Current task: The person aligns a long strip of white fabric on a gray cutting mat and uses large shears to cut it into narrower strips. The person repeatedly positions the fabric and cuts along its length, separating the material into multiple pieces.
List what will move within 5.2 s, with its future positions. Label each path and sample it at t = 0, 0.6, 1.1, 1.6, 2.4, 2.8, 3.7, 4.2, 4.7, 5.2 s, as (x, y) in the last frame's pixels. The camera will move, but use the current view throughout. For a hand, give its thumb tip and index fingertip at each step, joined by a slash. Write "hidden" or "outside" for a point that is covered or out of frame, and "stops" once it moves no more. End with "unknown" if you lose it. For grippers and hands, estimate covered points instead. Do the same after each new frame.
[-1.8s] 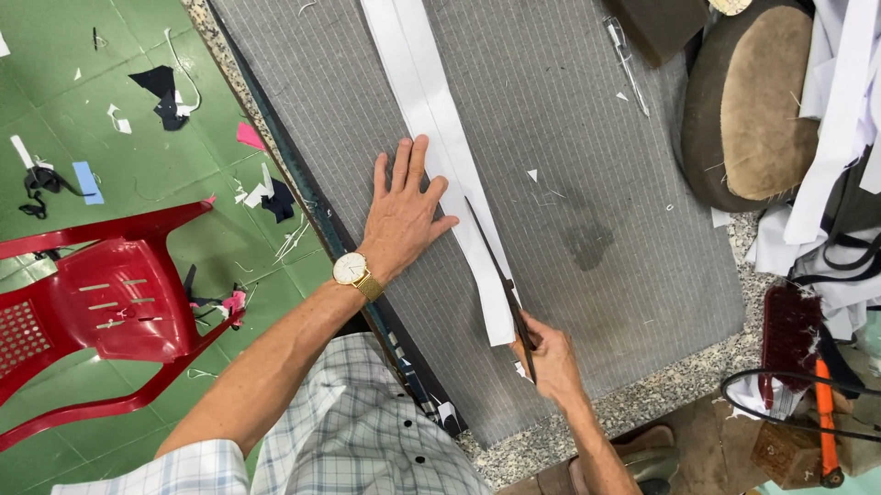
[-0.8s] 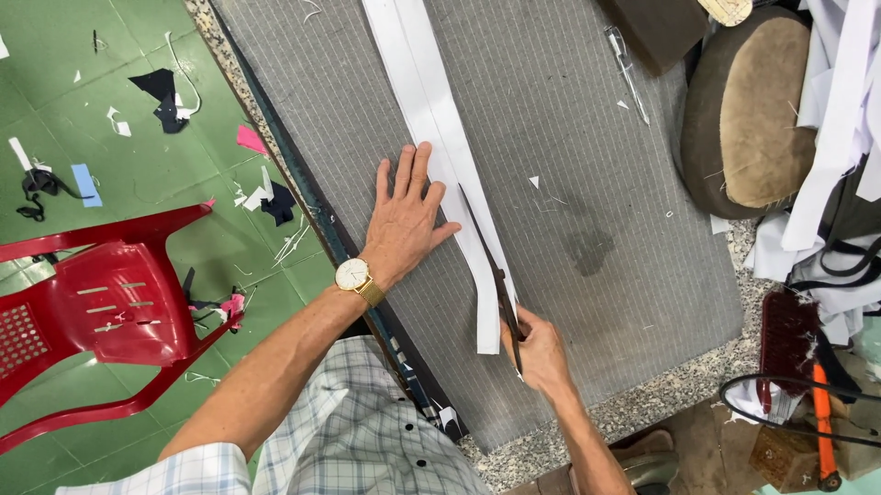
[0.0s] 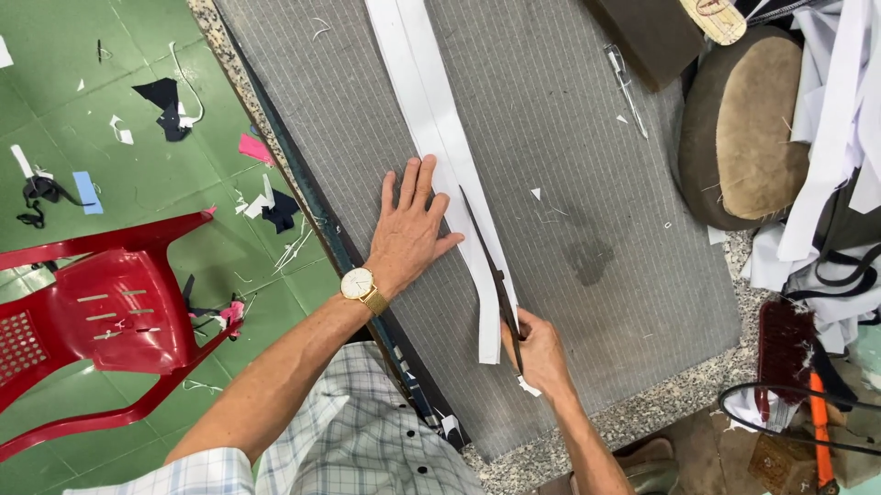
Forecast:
large dark metal shears: (497, 278) (493, 268) (495, 266) (497, 272) (490, 263) (484, 250) (478, 234) (478, 232) (471, 221) (469, 217)
long white fabric strip: (443, 154) (443, 155) (440, 144) (441, 146) (441, 141) (440, 140) (436, 137) stops
left hand: (461, 238)/(440, 207) (462, 238)/(439, 208) (445, 202)/(435, 179) (446, 196)/(424, 159) (448, 192)/(423, 152) stops
right hand: (500, 332)/(496, 325) (491, 316)/(492, 323) (506, 316)/(503, 291) (502, 321)/(505, 297) (489, 309)/(499, 289) (482, 295)/(490, 274) (471, 276)/(476, 258) (473, 278)/(473, 264) (463, 263)/(469, 253) (462, 265)/(465, 254)

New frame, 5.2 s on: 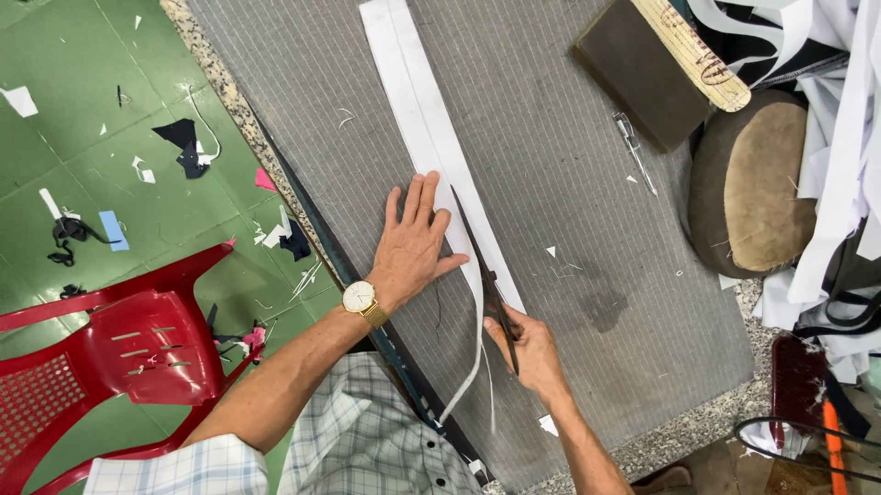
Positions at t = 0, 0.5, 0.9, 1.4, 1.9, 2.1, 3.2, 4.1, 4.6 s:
large dark metal shears: (489, 278) (493, 279) (492, 279) (483, 267) (483, 265) (485, 264) (472, 235) (460, 214) (454, 203)
long white fabric strip: (453, 208) (454, 224) (457, 232) (452, 219) (453, 220) (453, 220) (452, 228) stops
left hand: (468, 261)/(440, 222) (441, 202)/(438, 181) (442, 209)/(423, 156) (442, 207)/(414, 167) (442, 206)/(414, 167) (442, 209)/(417, 165) stops
right hand: (484, 326)/(486, 312) (489, 332)/(500, 300) (487, 331)/(501, 301) (479, 314)/(494, 290) (481, 316)/(494, 289) (482, 311)/(484, 289) (465, 276)/(467, 265) (452, 259)/(457, 252) (443, 245)/(449, 256)

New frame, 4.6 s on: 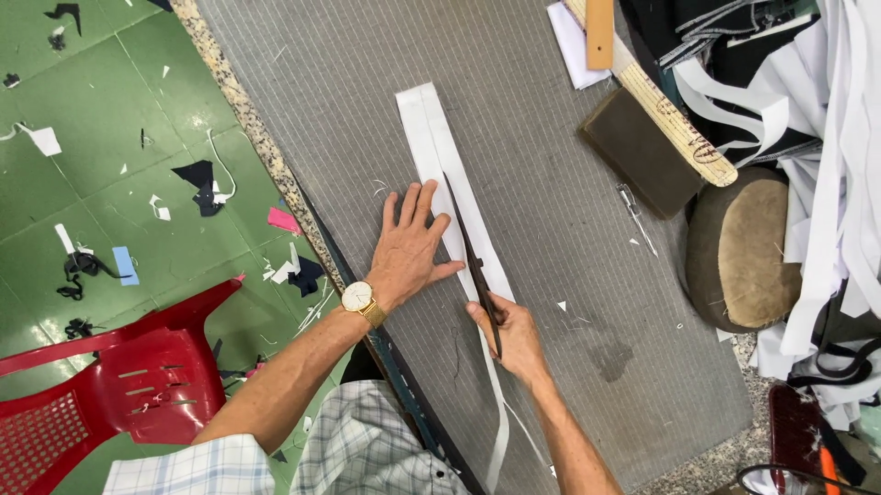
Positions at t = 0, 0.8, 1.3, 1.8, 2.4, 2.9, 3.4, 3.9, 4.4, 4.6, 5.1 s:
large dark metal shears: (476, 265) (480, 266) (477, 266) (476, 264) (467, 248) (466, 244) (460, 230) (460, 224) (451, 208) (452, 208) (447, 194)
long white fabric strip: (471, 290) (476, 305) (472, 296) (469, 295) (460, 283) (459, 284) (456, 297) (452, 297) (446, 294) (445, 297) (437, 297)
left hand: (462, 268)/(442, 225) (440, 202)/(422, 146) (437, 204)/(418, 146) stops
right hand: (467, 305)/(471, 313) (475, 307)/(484, 291) (470, 303)/(475, 298) (469, 303)/(473, 300) (451, 283)/(457, 288) (454, 284)/(457, 290) (445, 271)/(449, 286) (449, 263)/(453, 275) (436, 244)/(443, 268) (436, 248)/(445, 270) (433, 227)/(444, 255)

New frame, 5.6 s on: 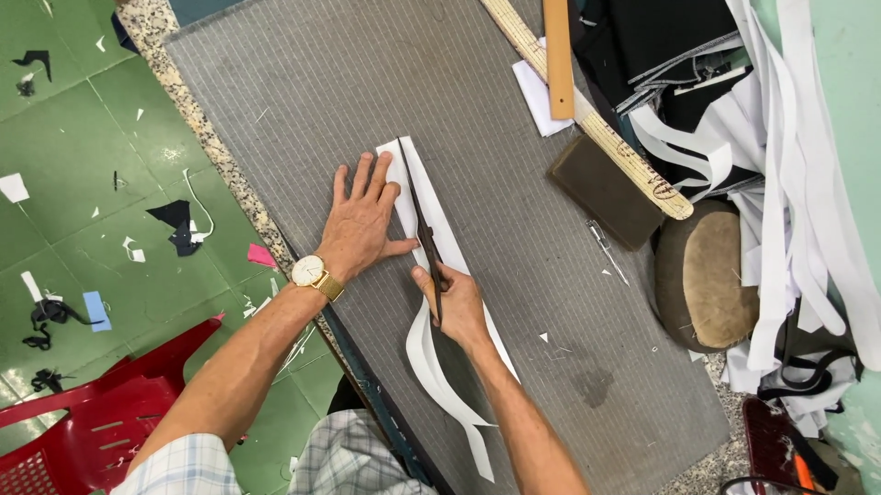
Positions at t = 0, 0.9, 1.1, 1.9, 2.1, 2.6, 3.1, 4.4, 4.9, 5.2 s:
large dark metal shears: (425, 235) (596, 416) (601, 436) (596, 429) (593, 441) (596, 436) (596, 436) (593, 439) (600, 440) (601, 438)
long white fabric strip: (418, 337) (459, 320) (454, 335) (454, 335) (454, 335) (454, 335) (454, 335) (443, 352) (530, 257) (492, 250)
narrow white fabric offcut: hidden (474, 295) (474, 295) (471, 301) (462, 278) (477, 261) (145, 205) hidden hidden hidden
left hand: (416, 247)/(393, 198) (420, 246)/(398, 198) (464, 275)/(463, 260) (479, 321)/(499, 313) (464, 294)/(476, 290) (495, 294)/(495, 292) (178, 232)/(143, 199) (436, 368)/(435, 350) (537, 267)/(536, 246) (495, 265)/(490, 257)
right hand: (410, 268)/(421, 296) (576, 454)/(592, 442) (576, 470)/(596, 458) (569, 461)/(594, 454) (560, 473)/(594, 460) (525, 488)/(542, 486) outside (557, 484)/(577, 480) (562, 478)/(581, 474) (494, 421)/(533, 416)

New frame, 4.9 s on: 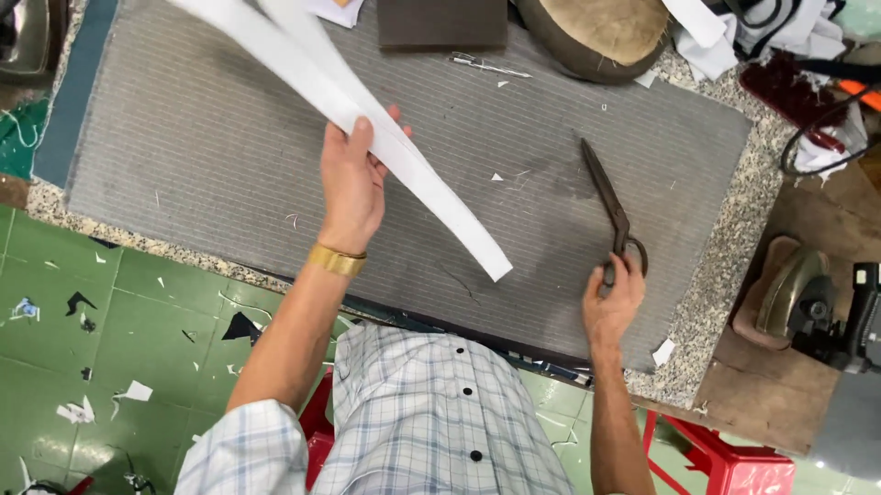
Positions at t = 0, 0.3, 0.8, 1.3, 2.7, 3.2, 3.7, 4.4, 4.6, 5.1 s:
long white fabric strip: (363, 120) (381, 147) (372, 148) (371, 137) (375, 143) (396, 165) (399, 162) (400, 161) (400, 163) (414, 170)
left hand: (366, 121)/(365, 109) (391, 156)/(389, 154) (408, 207)/(406, 183) (432, 213)/(436, 183) (475, 232)/(449, 202) (485, 237)/(444, 200) (486, 235)/(443, 201) (468, 210)/(429, 178) (460, 209)/(410, 171) (477, 227)/(447, 203)
right hand: (598, 270)/(608, 254) (496, 268)/(519, 240) (490, 268)/(496, 251) (496, 273)/(502, 257) (505, 275)/(507, 266) (509, 302)/(506, 277) stops

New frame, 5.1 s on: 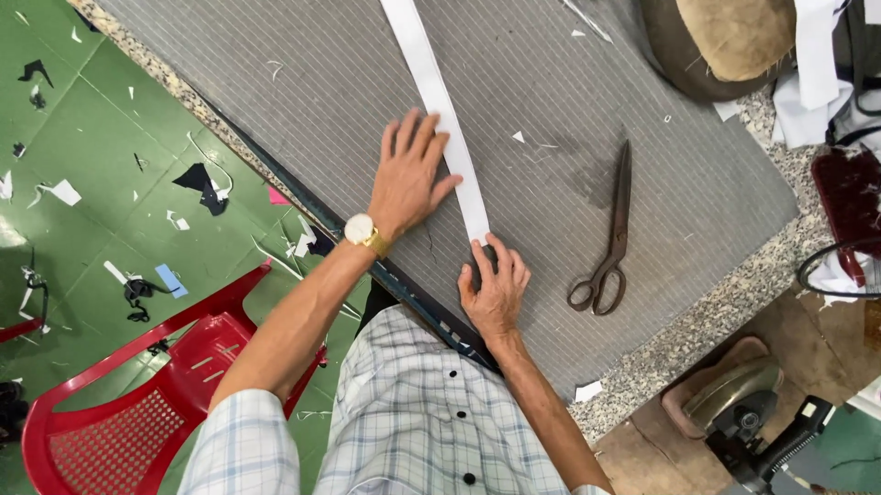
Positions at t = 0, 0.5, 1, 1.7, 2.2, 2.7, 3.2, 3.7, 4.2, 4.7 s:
large dark metal shears: (617, 238) (617, 238) (617, 238) (618, 242) (518, 329) (513, 324) (510, 318) stops
long white fabric strip: (427, 74) (432, 85) (434, 85) (439, 106) stops
left hand: (467, 178)/(448, 134) (479, 231)/(463, 180) (481, 242)/(465, 182) stops
right hand: (467, 266)/(473, 244) (470, 269)/(474, 246) (474, 273)/(476, 248) (586, 299)/(616, 271) (536, 394)/(518, 363) (516, 371)/(510, 347) (508, 366)/(511, 339) stops

